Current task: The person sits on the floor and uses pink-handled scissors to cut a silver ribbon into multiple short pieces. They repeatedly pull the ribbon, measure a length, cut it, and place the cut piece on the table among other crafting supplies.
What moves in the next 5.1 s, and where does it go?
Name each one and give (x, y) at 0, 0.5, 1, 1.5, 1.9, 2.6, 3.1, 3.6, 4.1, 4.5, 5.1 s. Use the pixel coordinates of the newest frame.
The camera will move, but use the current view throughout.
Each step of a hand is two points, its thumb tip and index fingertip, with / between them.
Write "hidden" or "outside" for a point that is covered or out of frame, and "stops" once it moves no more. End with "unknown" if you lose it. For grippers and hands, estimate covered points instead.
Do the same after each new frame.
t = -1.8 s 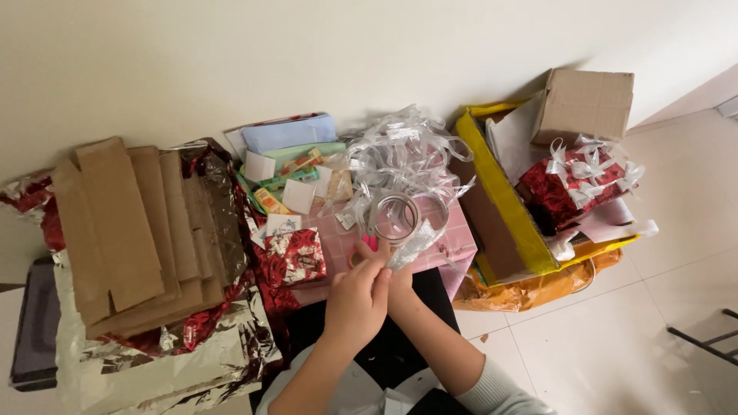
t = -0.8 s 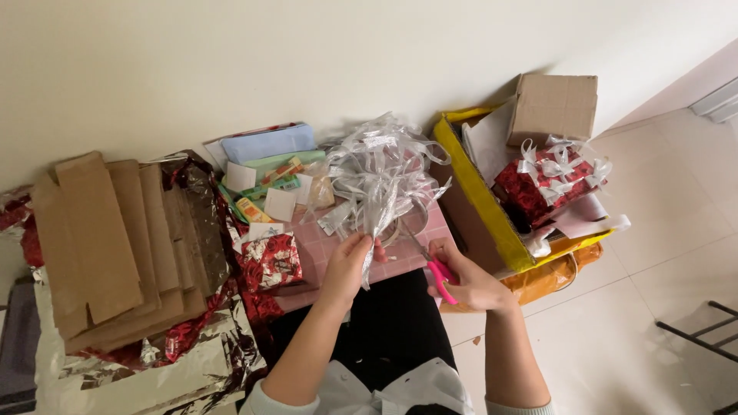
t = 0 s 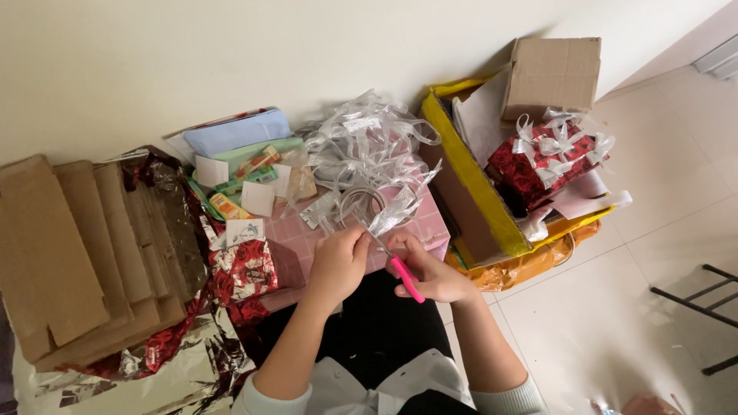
pink-handled scissors: (399, 267) (398, 267) (402, 265) (401, 265) (403, 265) (409, 270) (412, 273) (409, 262) (406, 252) (403, 250) (400, 244)
folded silver ribbon bundle: (393, 213) (392, 215) (395, 216) (398, 222) (386, 222) (376, 253) (377, 269) (378, 265) (372, 257) (374, 260) (364, 247)
left hand: (371, 238)/(370, 242) (369, 236)/(373, 248) (372, 234)/(372, 253) (370, 237)/(353, 214) (385, 260)/(361, 191) (390, 248)/(387, 250) (389, 253)/(376, 268) (389, 251)/(373, 266) (383, 244)/(369, 257) (385, 247)/(373, 261) (369, 236)/(365, 249)
right hand: (393, 298)/(384, 252) (395, 288)/(383, 276) (407, 289)/(386, 275) (417, 290)/(389, 278) (433, 284)/(398, 287) (429, 294)/(400, 284) (443, 289)/(413, 287) (451, 274)/(412, 281) (440, 268)/(412, 274) (440, 264)/(412, 272) (388, 270)/(387, 241)

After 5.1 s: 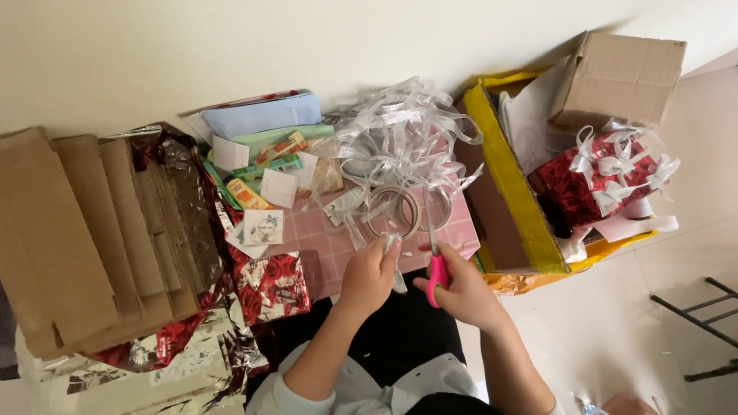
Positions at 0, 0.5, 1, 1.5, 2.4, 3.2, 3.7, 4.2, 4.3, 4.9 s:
pink-handled scissors: (436, 261) (393, 237) (423, 240) (415, 219) hidden hidden (424, 214) stops
folded silver ribbon bundle: (393, 256) (373, 253) (396, 232) (404, 228) (393, 231) (400, 239) (386, 234) (383, 237) (382, 237) (381, 244)
left hand: (401, 247)/(392, 258) (377, 243)/(381, 241) (393, 243)/(389, 230) (397, 233)/(408, 209) (392, 225)/(399, 201) (392, 233)/(395, 205) (381, 247)/(374, 229) (376, 244)/(371, 231) (375, 244)/(371, 231) (378, 242)/(377, 234)
right hand: (419, 286)/(420, 254) (391, 259)/(395, 219) (421, 255)/(423, 237) (422, 239)/(415, 218) (396, 228)/(397, 212) (411, 232)/(411, 221) (394, 239)/(395, 229) (392, 237)/(392, 230) (391, 238)/(392, 231) (399, 241)/(397, 232)

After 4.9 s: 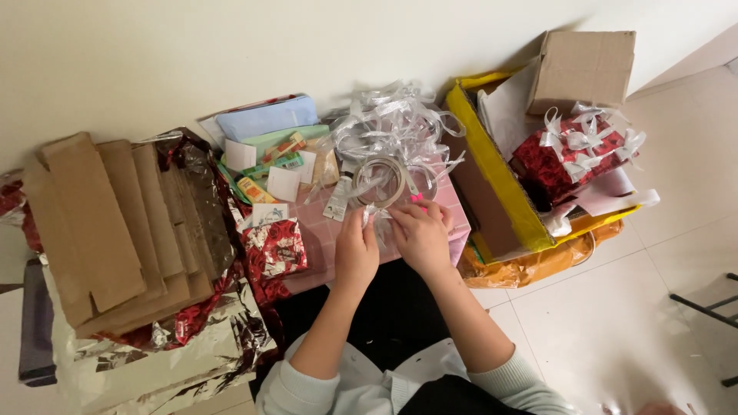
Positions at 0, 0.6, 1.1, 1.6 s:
folded silver ribbon bundle: (376, 222) (373, 234) (374, 279) (302, 335)
left hand: (373, 218)/(371, 211) (370, 222)/(386, 224) (371, 273)/(377, 294) (308, 303)/(322, 311)
right hand: (393, 222)/(391, 213) (395, 229)/(396, 206) (370, 292)/(348, 259) (307, 330)/(281, 311)

